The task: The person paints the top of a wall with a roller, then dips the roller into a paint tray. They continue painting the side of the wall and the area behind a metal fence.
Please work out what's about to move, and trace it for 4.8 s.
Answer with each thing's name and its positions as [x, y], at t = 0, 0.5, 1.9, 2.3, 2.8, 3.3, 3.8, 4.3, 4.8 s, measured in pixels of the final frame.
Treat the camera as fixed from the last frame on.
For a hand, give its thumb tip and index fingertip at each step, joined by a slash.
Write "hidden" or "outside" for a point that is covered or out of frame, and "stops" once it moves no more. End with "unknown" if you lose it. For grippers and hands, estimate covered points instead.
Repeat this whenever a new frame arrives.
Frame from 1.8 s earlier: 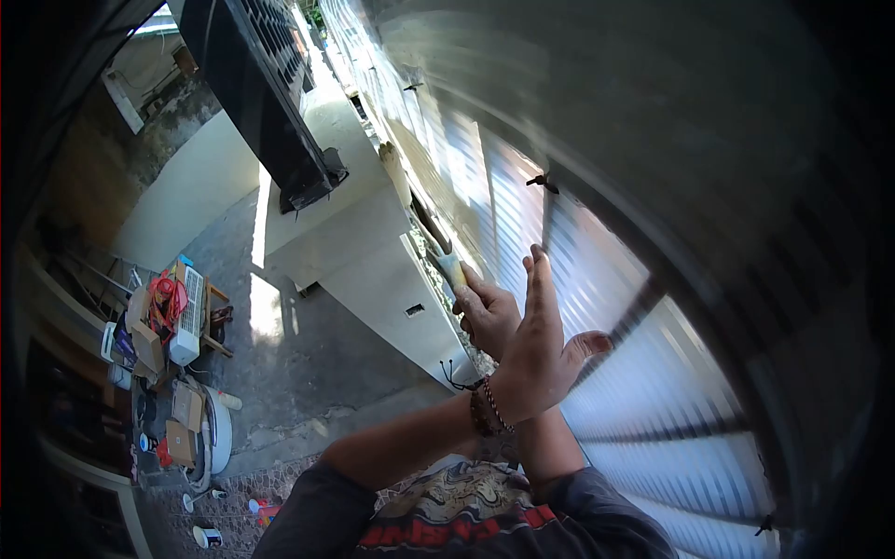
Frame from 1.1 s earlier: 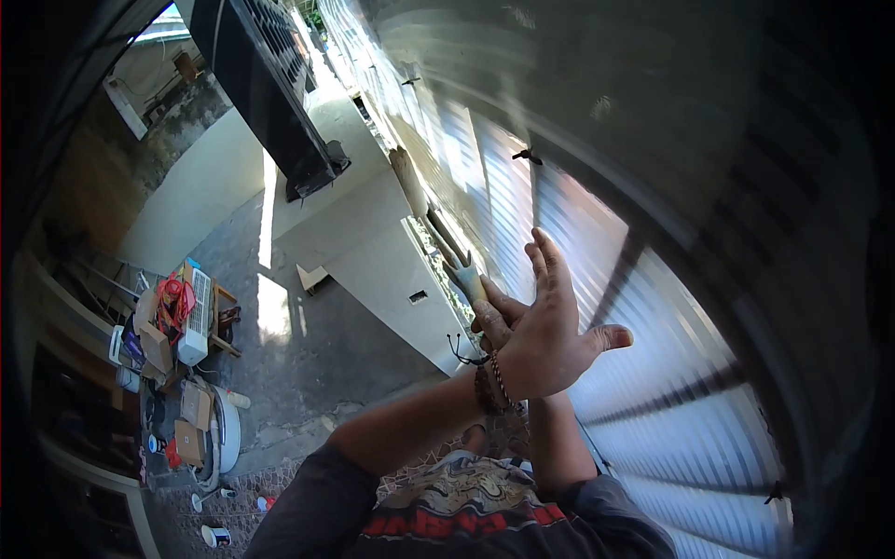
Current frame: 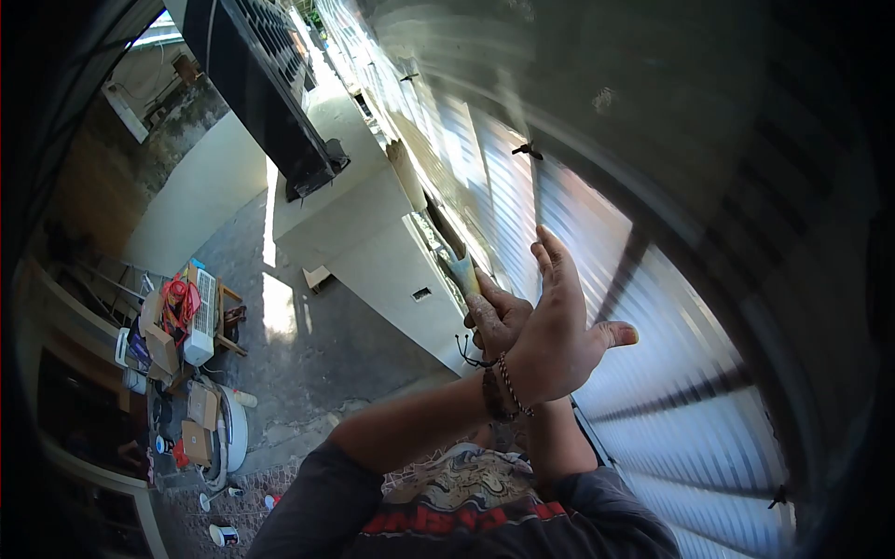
small paint roller with yellow-grey handle: [441, 231] [450, 255] [503, 358] [499, 290] [480, 262] [481, 250] [488, 250] [486, 242] [474, 219]
left hand: [629, 332]/[538, 234] [633, 336]/[554, 248] [526, 383]/[512, 387] [478, 331]/[473, 342] [481, 286]/[473, 297] [479, 282]/[478, 286] [487, 282]/[489, 267] [485, 272]/[485, 263] [480, 260]/[482, 251]
right hand: [470, 299]/[473, 278] [483, 327]/[492, 296] [527, 426]/[535, 395] [514, 371]/[529, 334] [489, 316]/[507, 287] [486, 308]/[502, 277] [491, 307]/[509, 278] [489, 302]/[512, 275] [474, 291]/[500, 253]

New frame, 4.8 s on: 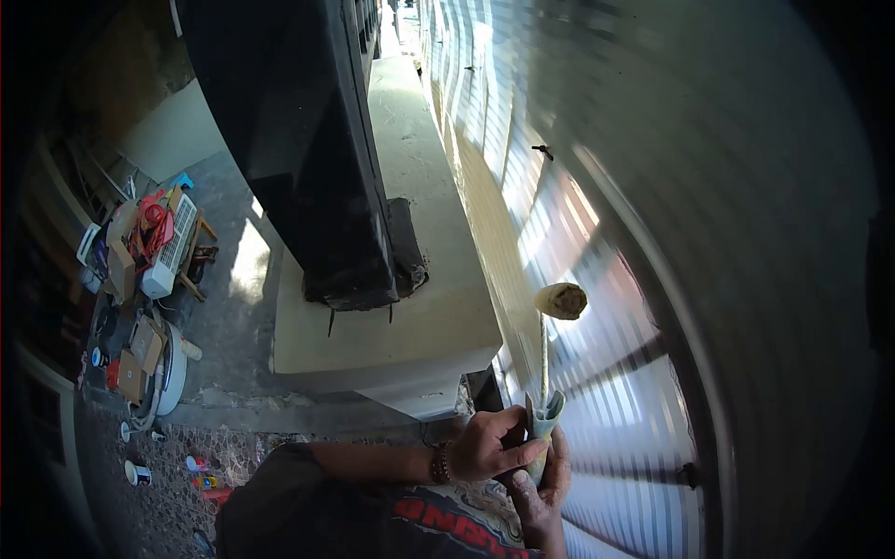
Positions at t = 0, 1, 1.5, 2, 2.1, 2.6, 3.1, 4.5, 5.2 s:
small paint roller with yellow-grey handle: [544, 382] [599, 479] [597, 440] [586, 398] [589, 395] [602, 379] [613, 366] [597, 350] [595, 329]
left hand: [540, 450]/[539, 425] [330, 528]/[328, 510] [162, 348]/[160, 318] [152, 71]/[112, 43] unknown
right hand: [517, 473]/[553, 424] outside/[602, 514] [581, 548]/[625, 485] [608, 528]/[638, 476] [609, 536]/[645, 481] [615, 548]/[657, 497] [657, 538]/[696, 492] [653, 531]/[703, 471] [669, 487]/[711, 449]

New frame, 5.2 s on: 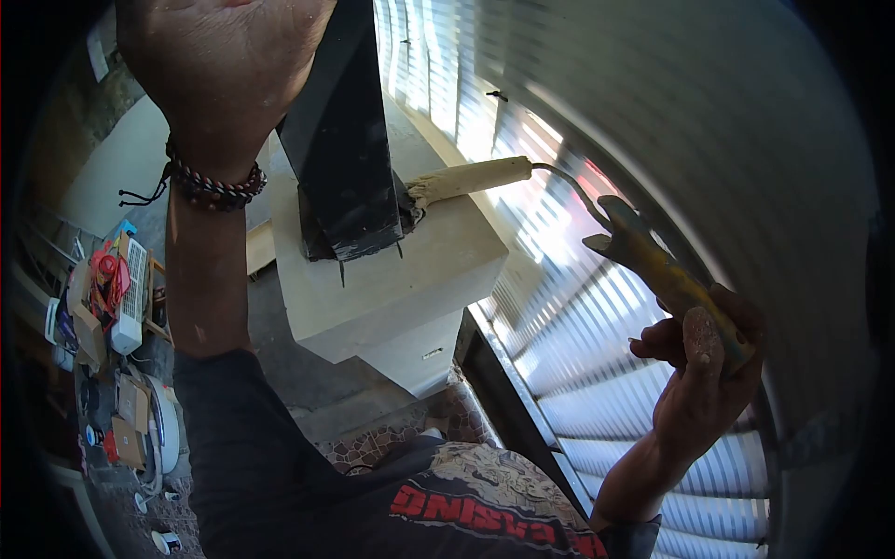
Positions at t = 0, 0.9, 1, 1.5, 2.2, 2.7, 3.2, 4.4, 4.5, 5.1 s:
small paint roller with yellow-grey handle: [593, 210] [580, 208] [556, 175] [538, 145] [565, 171] [476, 61] [397, 55] [350, 38] [344, 38] [344, 32]
right hand: [701, 317]/[719, 285] [673, 309]/[699, 287] [636, 267]/[660, 244] [604, 235]/[630, 212] [644, 275]/[671, 252] [489, 46]/[506, 50] outside [369, 1]/[360, 0] [367, 5]/[357, 6] [360, 8]/[352, 9]

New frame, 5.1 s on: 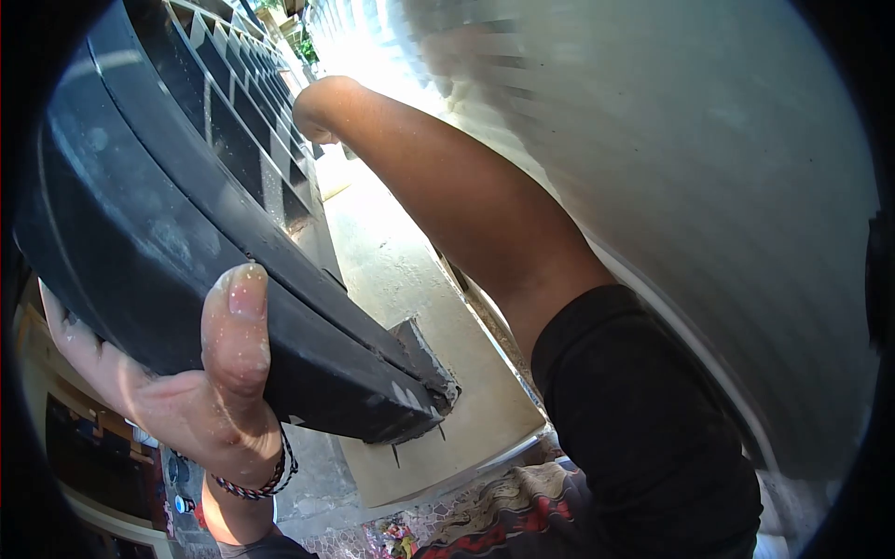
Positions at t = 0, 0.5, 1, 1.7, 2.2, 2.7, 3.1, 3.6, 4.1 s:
small paint roller with yellow-grey handle: [334, 162] [349, 158] [346, 134] [343, 128] [336, 133] [330, 134] [340, 126] [333, 131] [329, 139]
left hand: [206, 281]/[152, 218] [206, 341]/[207, 261] [236, 301]/[119, 230] [255, 313]/[111, 241] [269, 306]/[123, 232] [248, 311]/[117, 247] [272, 309]/[124, 244] [261, 309]/[139, 244] [255, 304]/[124, 243]
right hand: [339, 132]/[333, 132] [348, 148]/[342, 148] [365, 131]/[361, 127] [364, 130]/[361, 128] [350, 127]/[346, 123] [338, 131]/[339, 130] [345, 139]/[347, 138] [346, 138]/[343, 139] [340, 139]/[336, 137]

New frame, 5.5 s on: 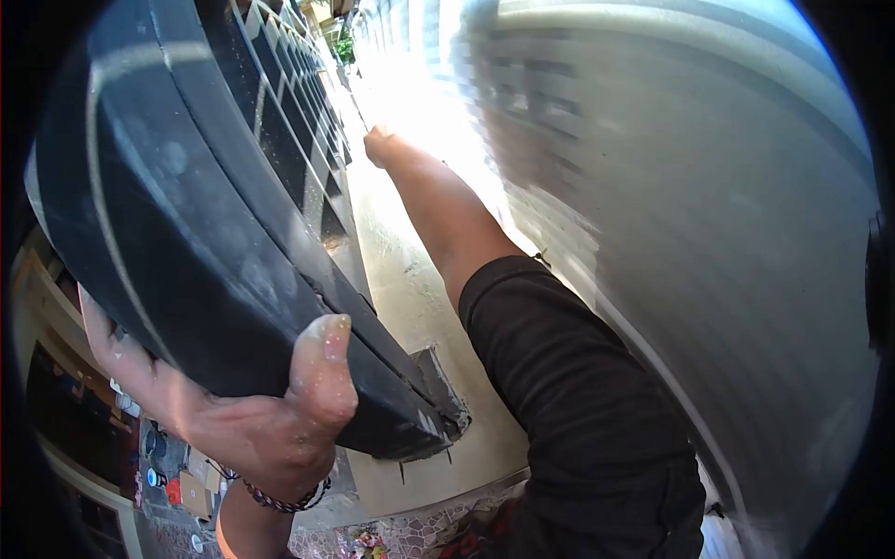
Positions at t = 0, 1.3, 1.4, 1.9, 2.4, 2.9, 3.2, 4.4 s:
small paint roller with yellow-grey handle: [368, 144] [385, 184] [390, 186] [414, 238] [433, 245] [442, 294] [456, 324] [482, 291]
left hand: [297, 325]/[191, 254] [289, 320]/[256, 266] [290, 321]/[274, 270] [312, 321]/[253, 257] [335, 323]/[144, 244] [347, 354]/[169, 244] [346, 338]/[166, 241] [336, 348]/[301, 282]
right hand: [377, 158]/[377, 155] [402, 178]/[396, 173] [403, 177]/[398, 171] [431, 237]/[434, 211] [466, 246]/[464, 231] [493, 317]/[482, 314] [509, 355]/[491, 349] [525, 293]/[522, 292]

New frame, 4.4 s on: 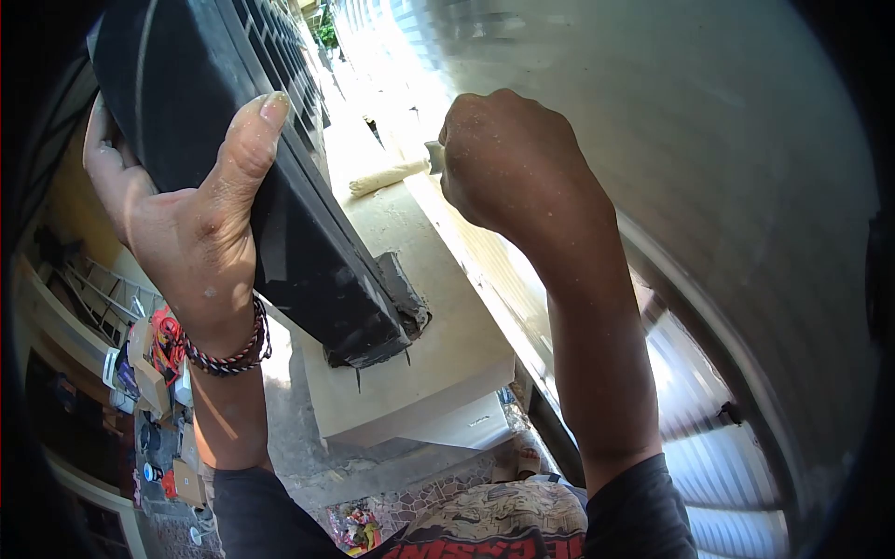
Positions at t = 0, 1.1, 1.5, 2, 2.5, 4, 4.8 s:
small paint roller with yellow-grey handle: [429, 161] [357, 127] [353, 99] [349, 102] [347, 100] [340, 115] [390, 105]
left hand: [272, 125]/[258, 73] [239, 143]/[238, 90] [223, 161]/[205, 106] [259, 157]/[168, 121] [264, 150]/[174, 142] [260, 151]/[176, 115] [280, 104]/[172, 71]
right hand: [471, 159]/[470, 163] [370, 105]/[364, 102] [355, 101]/[353, 97] [356, 107]/[357, 109] [346, 113]/[347, 116] [352, 110]/[348, 109] [379, 76]/[397, 81]

